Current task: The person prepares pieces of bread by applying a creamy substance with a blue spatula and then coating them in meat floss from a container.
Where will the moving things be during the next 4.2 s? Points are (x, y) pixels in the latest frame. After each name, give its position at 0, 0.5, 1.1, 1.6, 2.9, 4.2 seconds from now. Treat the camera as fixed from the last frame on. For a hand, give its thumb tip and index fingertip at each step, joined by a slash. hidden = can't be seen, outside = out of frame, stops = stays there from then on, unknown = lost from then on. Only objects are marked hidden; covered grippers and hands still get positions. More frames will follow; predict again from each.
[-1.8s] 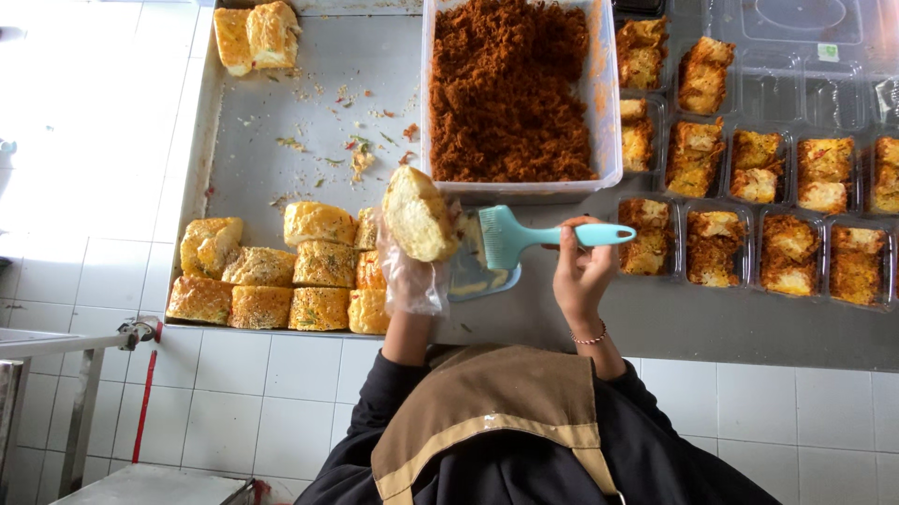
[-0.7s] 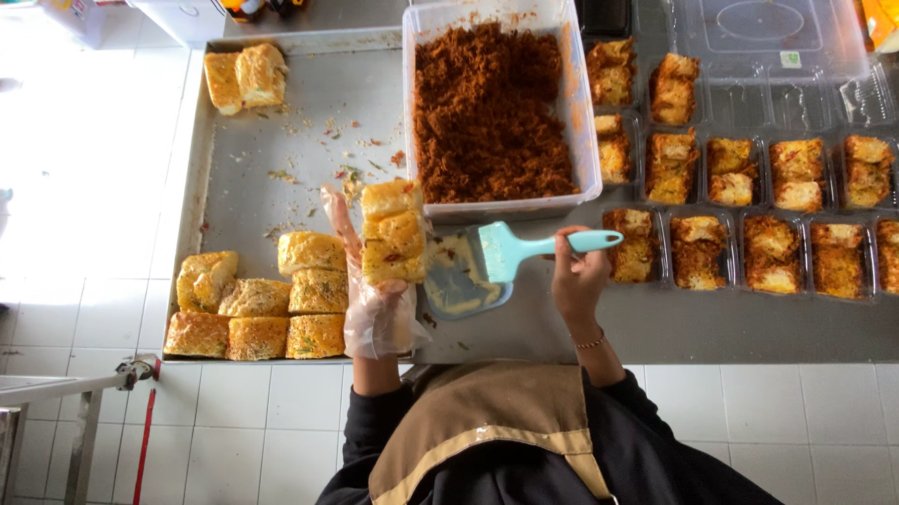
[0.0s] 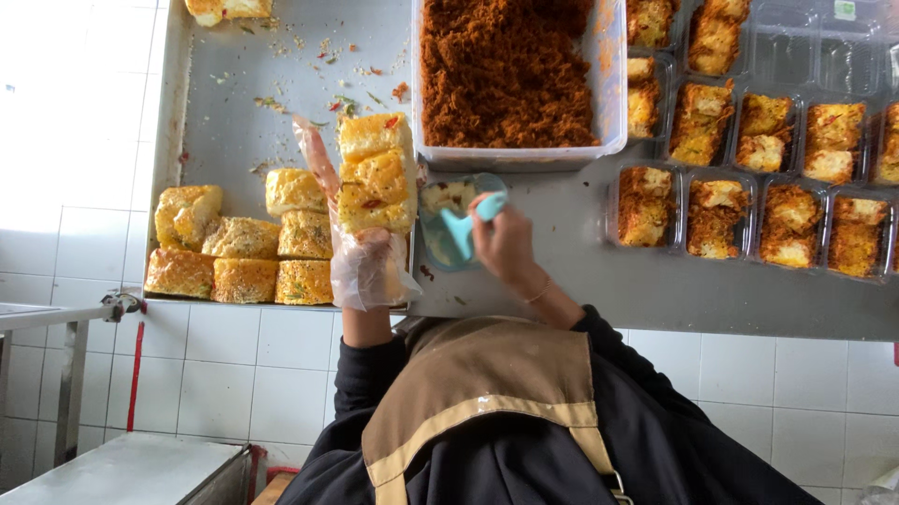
light blue spatula brush: (466, 224) (483, 226) (586, 168) (548, 155) (520, 211) (521, 196)
half-round bread piece: (377, 174) (396, 183) (401, 166) (443, 171) (437, 174) (414, 180)
left hand: (390, 234)/(315, 131) (402, 241)/(348, 135) (399, 221)/(342, 111) (444, 232)/(394, 110) (425, 190)/(432, 130) (411, 228)/(387, 125)
right hand: (476, 203)/(474, 207) (488, 210)/(489, 209) (659, 159)/(656, 152) (626, 153)/(625, 147) (581, 235)/(588, 224) (598, 192)/(599, 182)

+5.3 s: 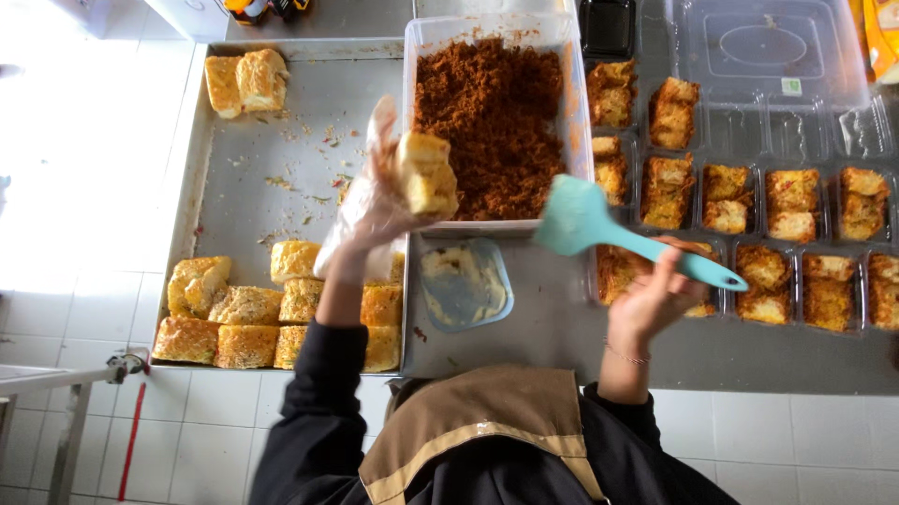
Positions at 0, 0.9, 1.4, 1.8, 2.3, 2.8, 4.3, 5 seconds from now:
light blue spatula brush: (612, 233) (615, 240) (608, 231) (595, 224) (474, 260) (468, 250) (522, 235) (541, 256)
half-round bread piece: (427, 174) (451, 165) stops
large rolled bread piece: (263, 80) (271, 69) (298, 90) (284, 66) (313, 216) (354, 253) (436, 228) (443, 254)
left hand: (449, 217)/(379, 126) (264, 69)/(258, 11) (305, 107)/(286, 36) (306, 96)/(266, 38) (281, 245)/(324, 198) (341, 282)/(342, 253) (470, 268)/(435, 221) (454, 282)/(418, 242)
right hand: (673, 250)/(672, 246) (676, 243)/(679, 243) (662, 230)/(663, 231) (651, 222)/(653, 220) (490, 242)/(487, 240) (481, 241)/(482, 240) (585, 224)/(592, 215) (569, 246)/(568, 243)

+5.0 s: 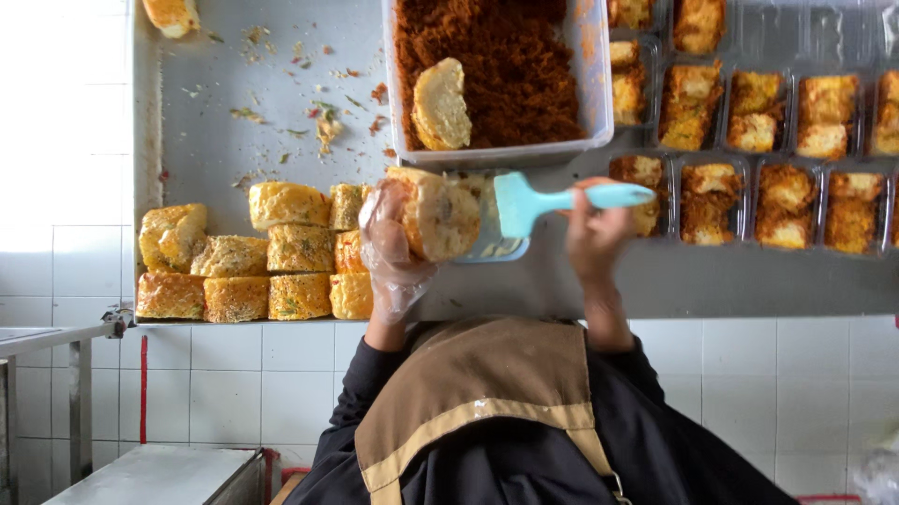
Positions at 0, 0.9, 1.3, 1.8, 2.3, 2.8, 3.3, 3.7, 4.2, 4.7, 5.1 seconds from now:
light blue spatula brush: (545, 202) (544, 204) (491, 209) (495, 229) (521, 210) (527, 193) (529, 197) (540, 209) (546, 193) (528, 220) (513, 243)
large rolled bread piece: (433, 215) (403, 194) (412, 197) (415, 185) (442, 193) (412, 177) (433, 184) (438, 193) (454, 193) (465, 165) (455, 170)
left hand: (448, 238)/(403, 200) (438, 217)/(348, 190) (444, 228)/(362, 185) (448, 222)/(378, 176) (455, 234)/(413, 180) (446, 217)/(383, 151) (465, 215)/(390, 161) (474, 227)/(399, 164) (449, 255)/(421, 152) (487, 229)/(417, 162) (488, 216)/(368, 161)
right hand: (577, 189)/(576, 187) (559, 207)/(559, 206) (501, 232)/(493, 224) (533, 253)/(539, 251) (552, 236)/(553, 239) (601, 206)/(603, 196) (601, 213)/(603, 205) (608, 213)/(608, 205) (592, 179)/(589, 177) (509, 212)/(512, 199) (486, 238)/(481, 221)

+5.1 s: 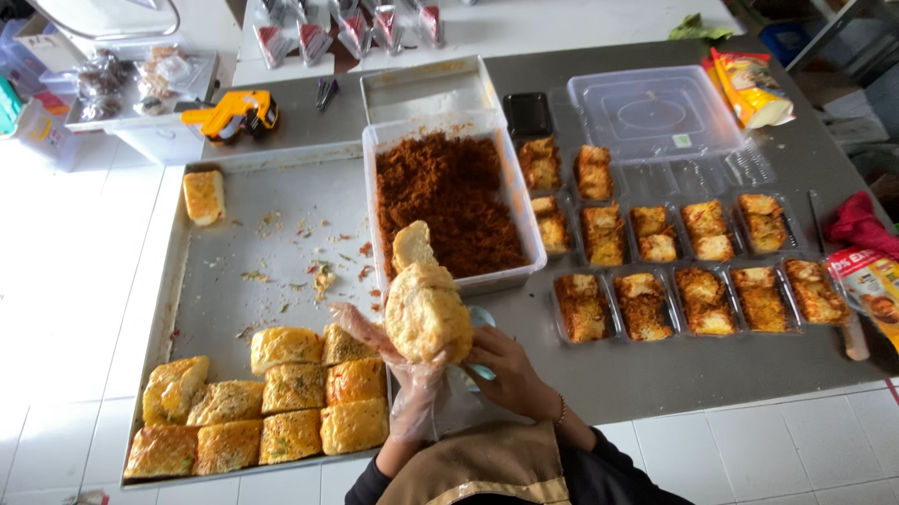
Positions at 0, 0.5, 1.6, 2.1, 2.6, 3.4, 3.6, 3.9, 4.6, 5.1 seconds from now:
light blue spatula brush: (480, 369) (475, 334) (449, 360) (453, 333) (493, 316) (472, 325) (454, 369) (479, 339) (484, 322) (489, 308)
large rolled bread piece: (427, 314) (404, 314) (360, 331) (373, 330) (385, 324) (376, 337) (373, 332) (368, 333) (389, 315) (407, 335)
small blue tub of cream: (472, 344) (472, 344) (472, 344) (472, 344) (472, 344) (449, 363) (452, 362) (447, 374) stops
left hand: (456, 347)/(360, 313) (413, 354)/(389, 321) (383, 386)/(337, 311) (403, 371)/(352, 310) (394, 368)/(330, 296) (397, 385)/(358, 320) (392, 379)/(356, 329) (389, 375)/(329, 308) (409, 353)/(336, 298) (418, 374)/(358, 288)
right hand: (458, 368)/(451, 352) (475, 348)/(463, 322) (453, 358)/(451, 352) (460, 342)/(456, 337) (548, 302)/(554, 295) (503, 319)/(501, 315) (464, 401)/(447, 397) (510, 326)/(509, 323) (546, 318)/(551, 312) (544, 316)/(552, 309)

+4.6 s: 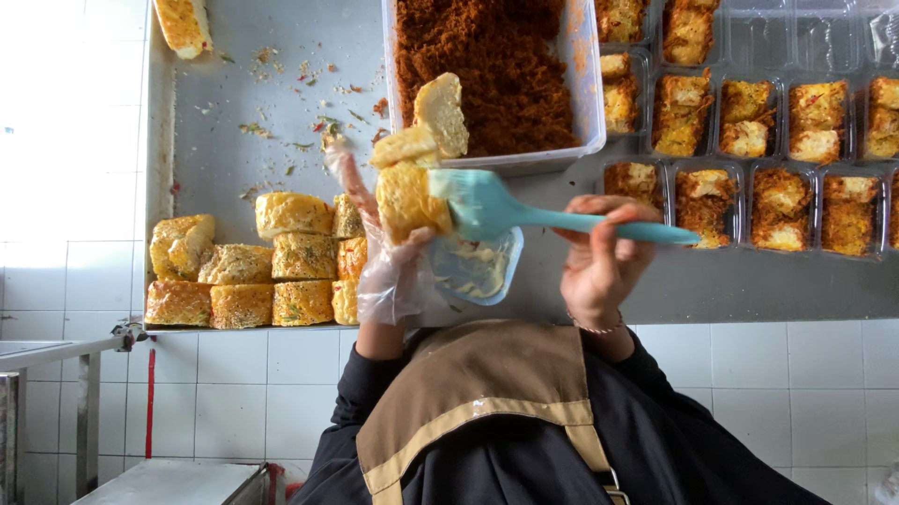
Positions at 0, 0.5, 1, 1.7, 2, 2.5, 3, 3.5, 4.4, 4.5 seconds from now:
light blue spatula brush: (527, 215) (534, 196) (509, 248) (523, 214) (525, 221) (545, 182) (550, 188) (707, 194) (636, 183) (624, 183)
large rolled bread piece: (412, 187) (431, 215) (383, 177) (392, 196) (398, 213) (415, 178) (422, 166) (523, 111) (483, 100) (483, 100)
golden bread piece: (183, 25) (183, 25) (183, 25) (183, 25) (183, 25) (183, 25) (183, 25) (183, 25) outside outside
left hand: (432, 240)/(347, 163) (441, 268)/(374, 153) (395, 231)/(381, 189) (364, 235)/(369, 193) (396, 271)/(374, 176) (424, 234)/(379, 172) (421, 217)/(414, 153) (525, 153)/(494, 15) (247, 53)/outside (240, 52)/outside
right hand: (607, 220)/(615, 214) (601, 214)/(614, 207) (570, 253)/(580, 247) (592, 241)/(600, 235) (588, 240)/(599, 232) (611, 206)/(620, 197) (623, 208)/(628, 198) (773, 241)/(782, 236) (709, 202)/(710, 198) (698, 197)/(696, 195)

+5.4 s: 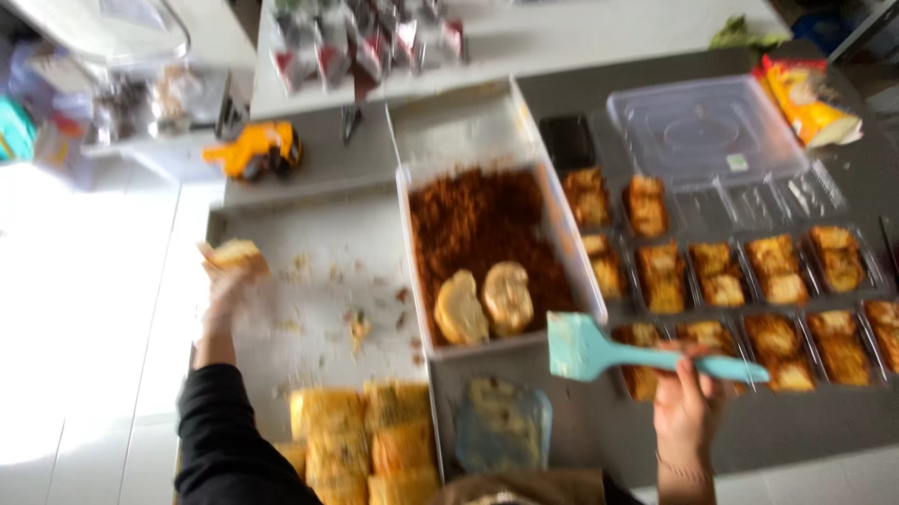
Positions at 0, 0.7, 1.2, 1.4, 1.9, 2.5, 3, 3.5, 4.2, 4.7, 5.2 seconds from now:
light blue spatula brush: (622, 355) (511, 387) (500, 397) (498, 414) (562, 391) (553, 381) (524, 384) (563, 400) (560, 414) (564, 406) (563, 385)
golden bread piece: (233, 257) (347, 495) (449, 485) (439, 478) (486, 448) (496, 441) (496, 443) (488, 444) (490, 430) (490, 437) (521, 462)
left hand: (282, 302)/(253, 240) outside/(306, 443) (466, 487)/(421, 402) (470, 473)/(399, 404) (505, 427)/(452, 391) (505, 423)/(460, 386) (495, 431)/(439, 402) (495, 431)/(437, 392) (492, 419)/(447, 393) (483, 425)/(446, 403) (519, 434)/(464, 369)
right hand: (682, 355)/(686, 349) (511, 380)/(514, 379) (507, 389)/(507, 384) (502, 422)/(498, 417) (634, 371)/(637, 363) (623, 370)/(624, 359) (528, 372)/(528, 372) (618, 387)/(621, 381) (626, 405)/(626, 399) (612, 394)/(617, 388) (603, 373)/(605, 365)

